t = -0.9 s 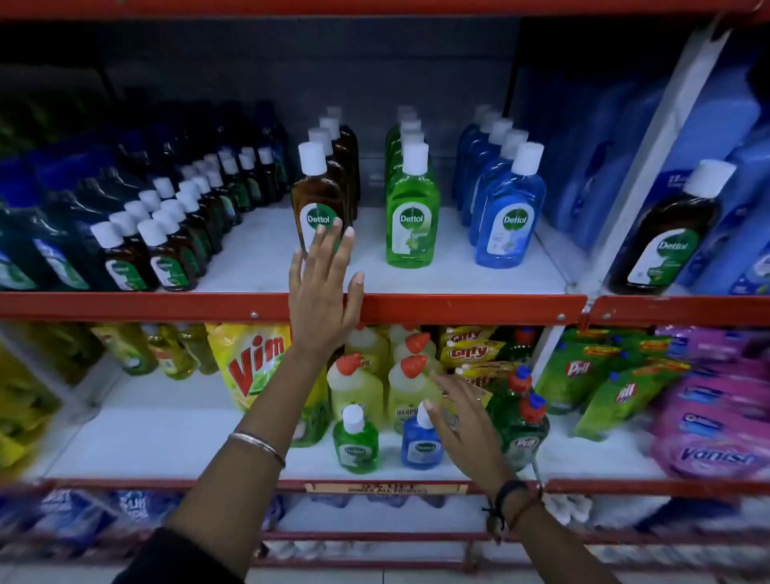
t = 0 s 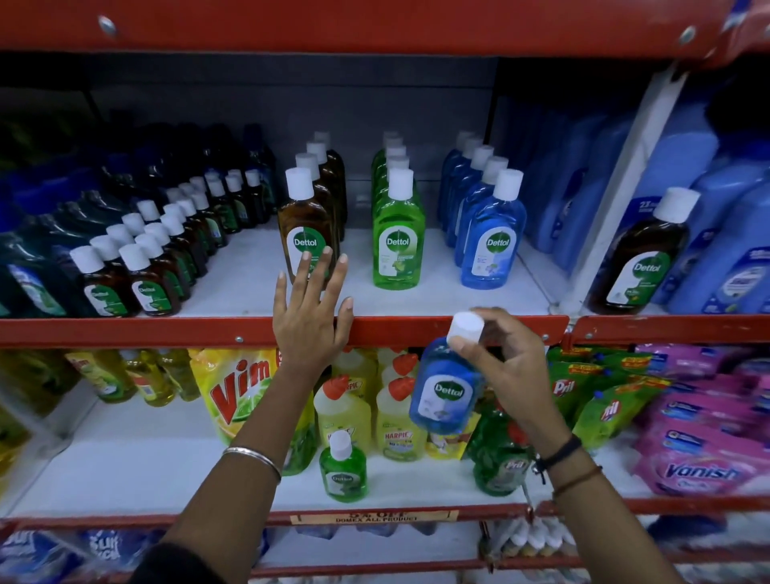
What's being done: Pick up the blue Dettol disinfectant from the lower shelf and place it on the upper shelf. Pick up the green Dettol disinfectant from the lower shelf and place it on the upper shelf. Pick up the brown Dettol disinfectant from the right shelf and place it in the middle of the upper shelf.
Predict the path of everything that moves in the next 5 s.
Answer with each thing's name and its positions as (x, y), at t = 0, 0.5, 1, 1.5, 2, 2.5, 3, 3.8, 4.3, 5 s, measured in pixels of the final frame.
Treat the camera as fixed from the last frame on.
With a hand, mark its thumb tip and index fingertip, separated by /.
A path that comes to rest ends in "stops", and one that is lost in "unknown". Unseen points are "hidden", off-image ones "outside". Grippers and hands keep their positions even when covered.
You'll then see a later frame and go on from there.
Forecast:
blue Dettol bottle: (448, 380) (510, 252) (501, 262) stops
green Dettol bottle: (343, 471) (343, 471) (343, 471) (343, 471) (339, 471) (372, 416) (407, 266) (402, 258) stops
brown Dettol bottle: (641, 261) (641, 261) (641, 261) (641, 261) (641, 261) (641, 261) (641, 261) (641, 261) (641, 261) (651, 247)
left hand: (344, 291)/(337, 254) (345, 291)/(337, 256) (344, 292)/(335, 257) (321, 295)/(310, 257) (320, 296)/(312, 259) (322, 295)/(314, 258) (320, 295)/(312, 259) (320, 297)/(313, 261) (318, 298)/(308, 265) (319, 298)/(307, 263)
right hand: (453, 340)/(459, 319) (530, 186)/(537, 178) (507, 205)/(520, 194) (409, 369)/(410, 350) (330, 462)/(336, 434) (371, 388)/(375, 358) (413, 202)/(420, 179) (421, 213)/(431, 191) (668, 197)/(698, 176) (646, 183)/(694, 164)

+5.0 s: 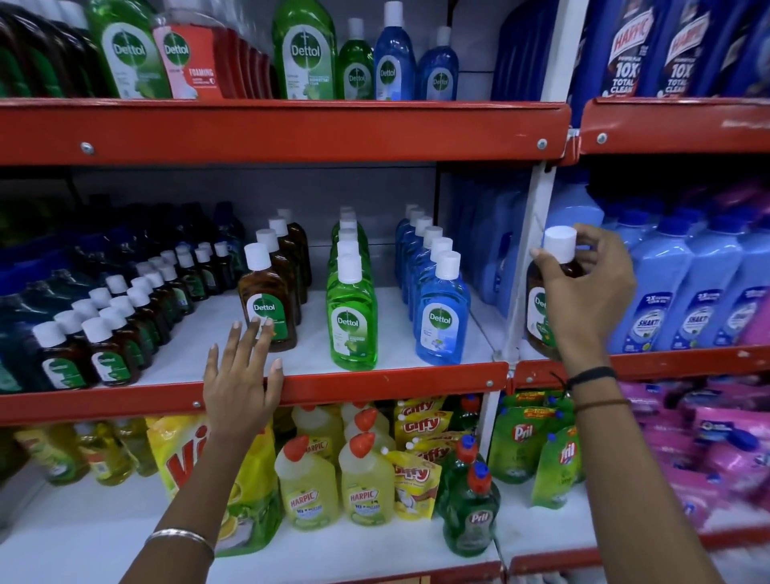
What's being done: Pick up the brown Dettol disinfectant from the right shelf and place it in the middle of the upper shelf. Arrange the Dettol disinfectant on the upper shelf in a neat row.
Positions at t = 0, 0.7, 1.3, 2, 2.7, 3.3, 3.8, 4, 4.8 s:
brown Dettol bottle: (552, 299) (259, 311) (260, 323) stops
left hand: (276, 358)/(266, 325) (211, 355)/(204, 324) (214, 350)/(213, 321) (187, 326)/(218, 297) (308, 302)/(320, 283) (308, 313)/(323, 288) (411, 303)/(409, 286) (424, 298)/(424, 280) (421, 303)/(427, 285)
right hand: (538, 247)/(571, 232) (227, 260)/(260, 241) (257, 279)/(277, 266) (272, 306)/(275, 305) (378, 317)/(374, 300) (390, 308)/(373, 295) (479, 324)/(479, 300) (483, 322)/(471, 299) (506, 298)/(473, 294)

